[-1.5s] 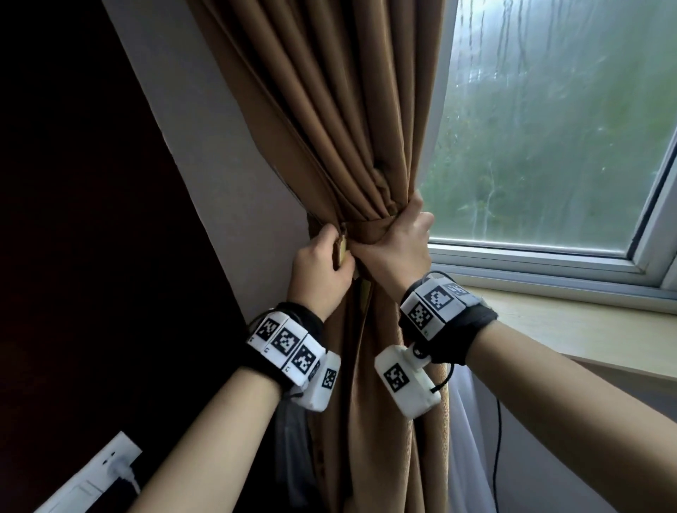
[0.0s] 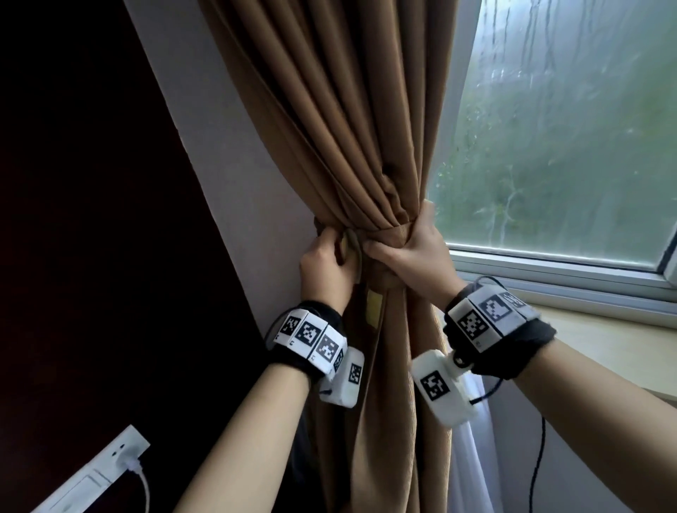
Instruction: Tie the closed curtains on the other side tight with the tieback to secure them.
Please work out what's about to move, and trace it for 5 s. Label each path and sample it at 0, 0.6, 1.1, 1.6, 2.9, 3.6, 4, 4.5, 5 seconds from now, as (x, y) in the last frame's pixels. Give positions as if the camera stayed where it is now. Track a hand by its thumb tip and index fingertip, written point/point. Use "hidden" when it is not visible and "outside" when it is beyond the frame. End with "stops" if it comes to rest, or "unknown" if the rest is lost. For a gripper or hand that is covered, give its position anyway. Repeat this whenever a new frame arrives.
brown fabric tieback: (376, 239) (374, 246) (381, 242) (379, 247) (398, 237) (412, 225) (413, 224) (411, 224) (415, 219)
brown curtain: (370, 185) (372, 188) (377, 185) (374, 186) (395, 180) (406, 158) stops
left hand: (351, 242)/(343, 251) (362, 252)/(357, 249) (362, 244)/(363, 235) (349, 268)/(354, 241) (387, 239)/(383, 215) (404, 215)/(397, 208) (403, 209)/(395, 200) (398, 200)/(392, 199) (391, 191)/(389, 193)
right hand: (365, 241)/(402, 209) (380, 243)/(385, 231) (391, 239)/(392, 228) (389, 237)/(392, 221) (404, 230)/(403, 209) (382, 242)/(380, 258) (388, 251)/(380, 256) (387, 252)/(385, 254) (386, 241)/(379, 247)

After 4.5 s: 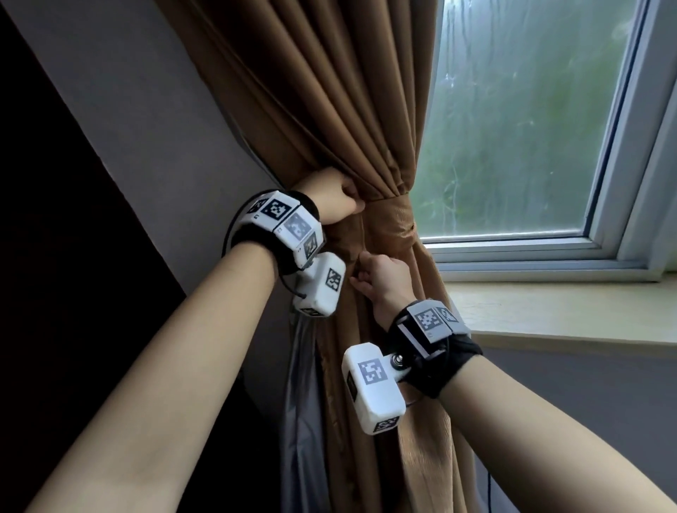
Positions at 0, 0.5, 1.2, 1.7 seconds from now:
brown fabric tieback: (379, 224) (381, 219) (355, 249) (347, 250)
left hand: (363, 202)/(356, 202) (354, 194)/(351, 197) (330, 230)/(328, 219) (335, 259)/(297, 236)
right hand: (359, 256)/(360, 258) (357, 244)/(352, 252) (324, 282)/(326, 286) (353, 282)/(341, 294)

